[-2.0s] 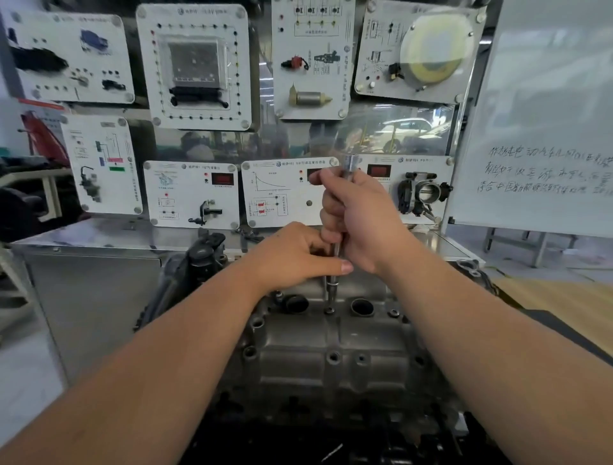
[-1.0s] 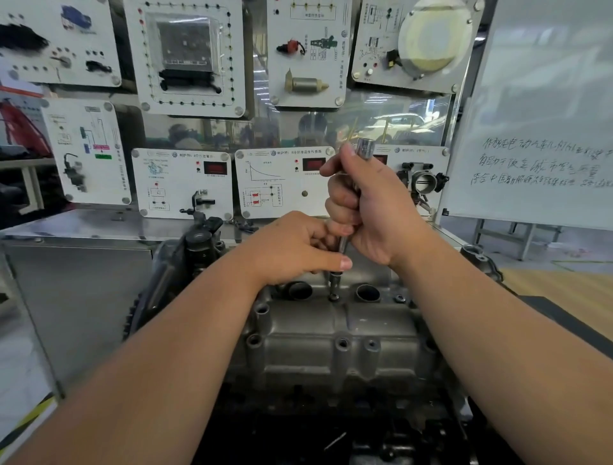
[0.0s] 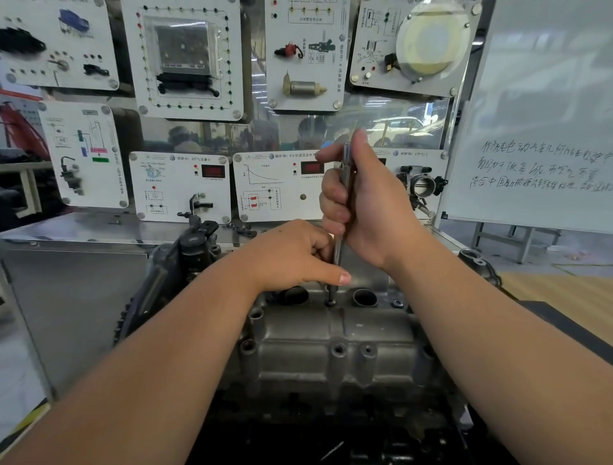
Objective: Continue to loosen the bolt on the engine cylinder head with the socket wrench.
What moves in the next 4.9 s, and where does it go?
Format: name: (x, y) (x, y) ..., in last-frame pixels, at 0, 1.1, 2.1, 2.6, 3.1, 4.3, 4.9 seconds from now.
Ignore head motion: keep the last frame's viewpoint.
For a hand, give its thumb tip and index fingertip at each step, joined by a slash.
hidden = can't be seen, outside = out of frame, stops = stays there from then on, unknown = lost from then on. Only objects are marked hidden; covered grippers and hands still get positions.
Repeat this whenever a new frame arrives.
left hand: (348, 278)/(315, 273) (345, 271)/(325, 271) (346, 268)/(320, 275) (350, 272)/(317, 281) (309, 265)/(318, 256) (348, 250)/(329, 268) (344, 266)/(333, 281)
right hand: (353, 130)/(316, 160) (325, 140)/(333, 172) (329, 148)/(346, 168) (330, 151)/(349, 174) (351, 146)/(325, 167) (334, 144)/(360, 179) (314, 164)/(329, 184)

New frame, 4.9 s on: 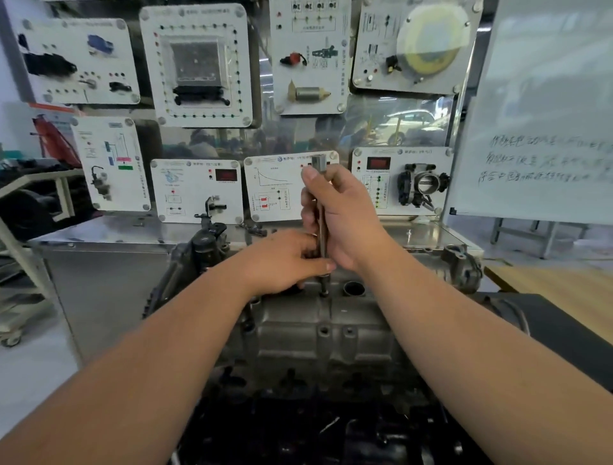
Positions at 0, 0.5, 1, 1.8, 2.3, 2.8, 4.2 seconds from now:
left hand: (334, 261)/(324, 274) (336, 260)/(330, 263) (333, 263)/(337, 267) (333, 265)/(332, 263) (332, 262)/(335, 262) stops
right hand: (303, 173)/(316, 189) (303, 197)/(314, 212) (308, 200)/(327, 225) (309, 204)/(324, 212) (314, 202)/(332, 223) (315, 202)/(331, 224) (325, 200)/(333, 218)

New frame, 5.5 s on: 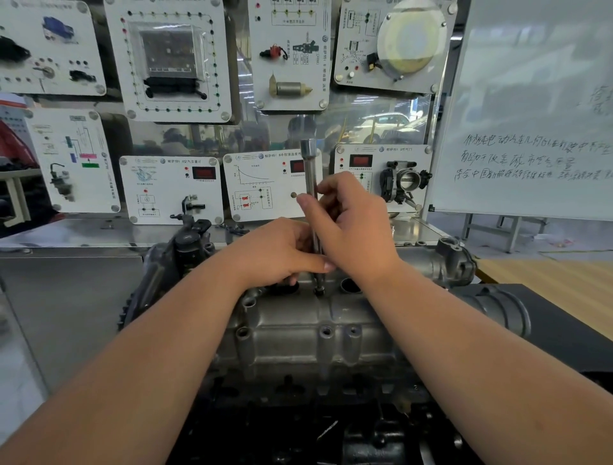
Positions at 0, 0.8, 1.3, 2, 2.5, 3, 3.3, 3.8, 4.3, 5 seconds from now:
chrome socket wrench extension bar: (314, 217) (323, 215) stops
right hand: (302, 196)/(316, 188) (309, 186)/(318, 188) (301, 191)/(314, 191) (319, 190)/(325, 207) (322, 183)/(329, 206) (311, 186)/(317, 175) (322, 184)/(327, 206) (318, 185)/(323, 204) (307, 187)/(313, 186) (323, 184)/(326, 207)

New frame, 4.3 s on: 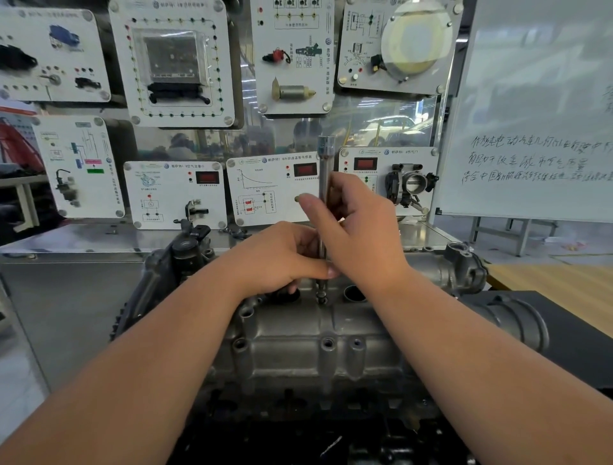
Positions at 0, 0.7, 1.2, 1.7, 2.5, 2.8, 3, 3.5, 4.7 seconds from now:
right hand: (308, 192)/(314, 191) (324, 188)/(328, 212) (322, 188)/(327, 210) (316, 192)/(323, 212) (314, 195)/(319, 199) (303, 196)/(317, 189) (320, 188)/(326, 211) (322, 190)/(326, 211) (311, 193)/(317, 193)

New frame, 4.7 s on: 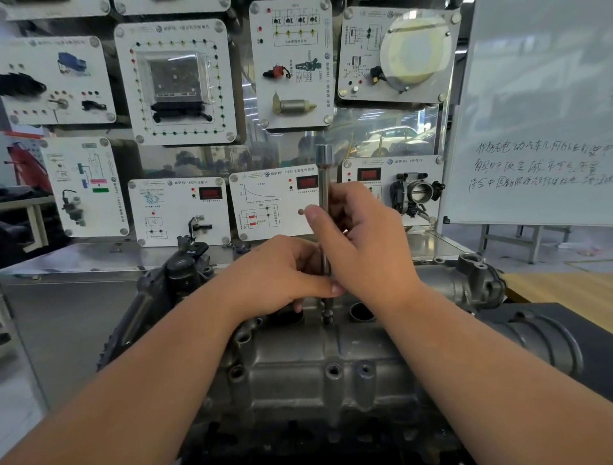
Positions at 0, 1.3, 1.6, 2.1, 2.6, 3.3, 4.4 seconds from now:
chrome socket wrench extension bar: (326, 230) (327, 230) (332, 231) (329, 231) (326, 229) (322, 225) (272, 192)
left hand: (340, 286)/(332, 284) (336, 287)/(330, 284) (333, 289)/(336, 284) (332, 287)/(334, 286) (332, 286)/(330, 285) (332, 285)/(332, 283) (301, 226)/(304, 244)
right hand: (310, 206)/(317, 206) (305, 208)/(319, 200) (328, 200)/(326, 220) (320, 199)/(325, 220) (312, 202)/(316, 211) (316, 203)/(317, 213) (315, 250)/(337, 268)

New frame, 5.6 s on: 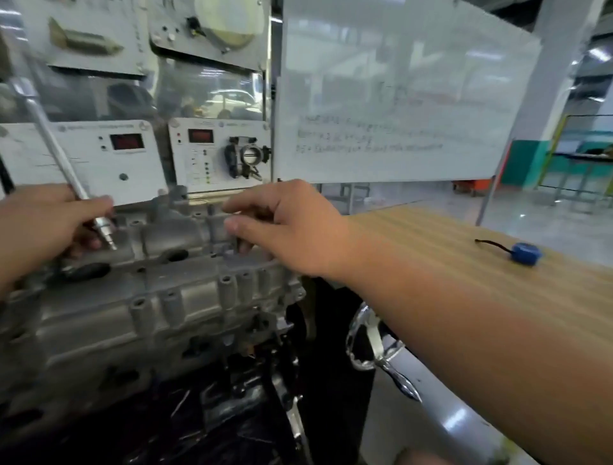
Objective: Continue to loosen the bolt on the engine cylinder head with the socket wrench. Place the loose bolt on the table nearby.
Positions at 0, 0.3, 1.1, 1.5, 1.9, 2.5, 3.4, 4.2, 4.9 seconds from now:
chrome socket wrench extension bar: (65, 165) hidden hidden hidden (91, 138) (194, 185) (192, 184) (193, 181) (197, 180)
long dark steel bolt: (237, 244) (545, 324) outside hidden hidden hidden hidden hidden hidden
left hand: (105, 205)/(98, 226) (256, 237)/(246, 251) (342, 262)/(331, 272) unknown
right hand: (232, 224)/(226, 218) (521, 306)/(533, 312) outside (545, 325)/(562, 326) (287, 231)/(311, 240) (172, 100)/(156, 127) (175, 112)/(164, 142) (182, 152)/(185, 153) (179, 151)/(186, 167)

